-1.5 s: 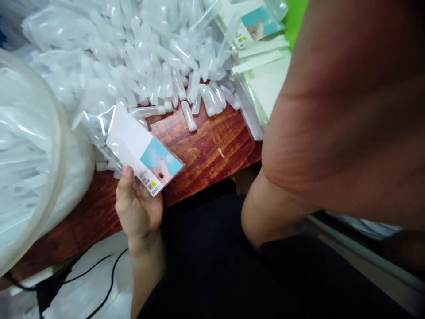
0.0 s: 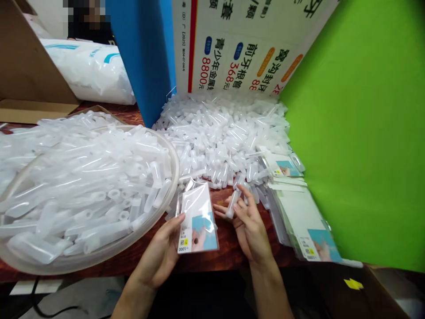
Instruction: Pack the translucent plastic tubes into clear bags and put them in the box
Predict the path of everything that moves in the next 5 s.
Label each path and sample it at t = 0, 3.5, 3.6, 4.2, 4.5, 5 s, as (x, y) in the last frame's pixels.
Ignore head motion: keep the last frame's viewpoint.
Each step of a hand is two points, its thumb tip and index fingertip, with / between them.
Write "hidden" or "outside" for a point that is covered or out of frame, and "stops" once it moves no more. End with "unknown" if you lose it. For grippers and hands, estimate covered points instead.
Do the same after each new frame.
clear bag with printed card: (197, 218) hidden (181, 231) (217, 260) (220, 265) (213, 248)
right hand: (235, 202)/(238, 186) (188, 181)/(176, 170) (202, 189)/(197, 168) (243, 214)/(237, 210) (248, 225)/(248, 214) (249, 237)/(223, 223)

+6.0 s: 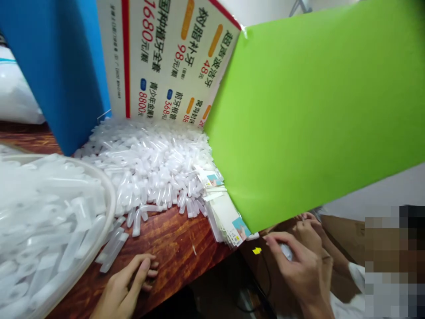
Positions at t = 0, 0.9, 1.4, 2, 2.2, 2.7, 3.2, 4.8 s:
clear bag with printed card: (229, 217) (147, 244) (165, 268) (170, 292) (142, 312) (115, 310) hidden hidden
translucent plastic tube: hidden hidden (185, 211) (163, 254) (121, 303) hidden hidden hidden
left hand: (148, 263)/(156, 260) (146, 243)/(153, 242) (148, 261)/(159, 252) (157, 290)/(162, 279) (130, 309)/(135, 300) outside unknown
right hand: (266, 238)/(264, 236) (190, 222)/(185, 211) (181, 214)/(184, 206) (170, 245)/(178, 237) (137, 252)/(136, 260) (121, 247)/(123, 238) (36, 271)/(30, 274) (332, 243)/(330, 240)

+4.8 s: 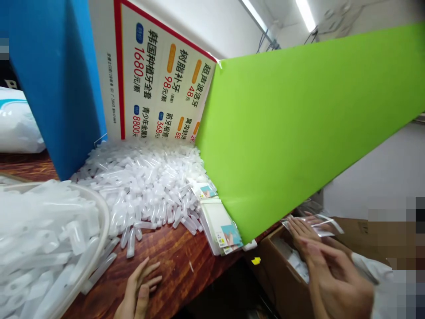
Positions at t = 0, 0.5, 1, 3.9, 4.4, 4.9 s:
clear bag with printed card: (222, 224) (221, 225) (108, 295) outside outside outside
right hand: (320, 243)/(320, 241) (234, 251)/(227, 240) (119, 286)/(102, 296) (139, 251)/(139, 244) (153, 247)/(152, 259) (139, 307)/(139, 309)

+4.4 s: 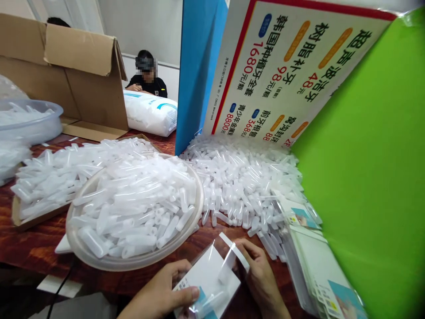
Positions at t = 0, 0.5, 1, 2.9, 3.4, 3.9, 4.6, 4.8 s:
clear bag with printed card: (207, 285) (204, 288) (197, 274) outside hidden hidden hidden hidden
clear bag with printed card: (325, 276) (325, 276) (325, 276) (325, 276) (325, 276) (333, 278) (218, 253) (220, 272)
left hand: (204, 296)/(198, 292) (200, 312)/(197, 297) (189, 267)/(184, 275) (202, 261)/(211, 270) unknown
right hand: (234, 244)/(229, 254) (223, 293)/(218, 292) unknown

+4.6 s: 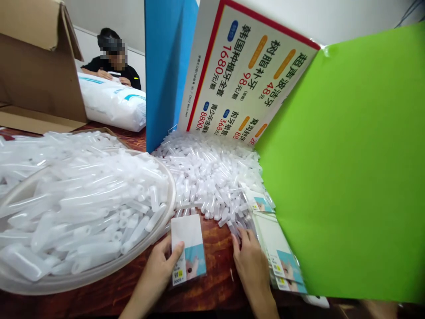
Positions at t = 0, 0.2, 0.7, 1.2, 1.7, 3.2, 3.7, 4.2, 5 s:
clear bag with printed card: (188, 248) (189, 266) (199, 281) (179, 271) (180, 261) (169, 272) (170, 279) (174, 282) (180, 286)
translucent plastic tube: (236, 233) (237, 234) (204, 263) (176, 254) hidden hidden hidden hidden hidden
translucent plastic tube: hidden hidden hidden hidden hidden hidden (141, 221) (196, 223) (188, 269)
left hand: (188, 240)/(189, 241) (189, 255)/(192, 258) (192, 293)/(198, 276) (181, 262)/(187, 262) (174, 255)/(182, 252) (169, 272)/(174, 246) (168, 267)/(174, 243) (174, 277)/(182, 270) (177, 241)/(180, 270)
right hand: (234, 236)/(231, 228) (233, 233)/(231, 227) (211, 257)/(210, 253) (225, 224)/(218, 215) (226, 212)/(222, 207) (118, 235)/(120, 222) (145, 224)/(139, 226) (196, 222)/(199, 205) (203, 241)/(185, 240)

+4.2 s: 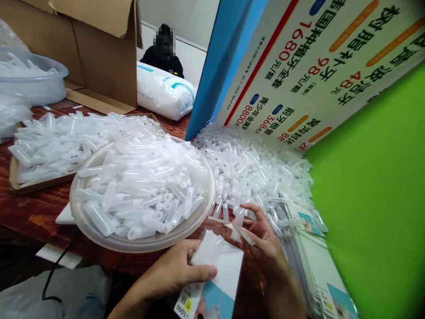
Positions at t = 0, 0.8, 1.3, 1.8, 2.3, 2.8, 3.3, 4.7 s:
clear bag with printed card: (212, 276) (216, 282) (225, 274) hidden hidden hidden hidden hidden
clear bag with printed card: (325, 279) (325, 279) (325, 279) (325, 279) (329, 275) (244, 256) (220, 247) (223, 291)
translucent plastic tube: (238, 224) (226, 268) hidden hidden hidden hidden hidden hidden
left hand: (217, 273)/(219, 267) (218, 236)/(215, 265) (227, 239)/(226, 255) (212, 244)/(216, 237) (214, 240)/(216, 235) (240, 252)/(237, 246) (217, 236)/(216, 235) (211, 308)/(213, 288)
right hand: (241, 224)/(241, 206) (245, 246)/(221, 237) (243, 244)/(235, 248) unknown

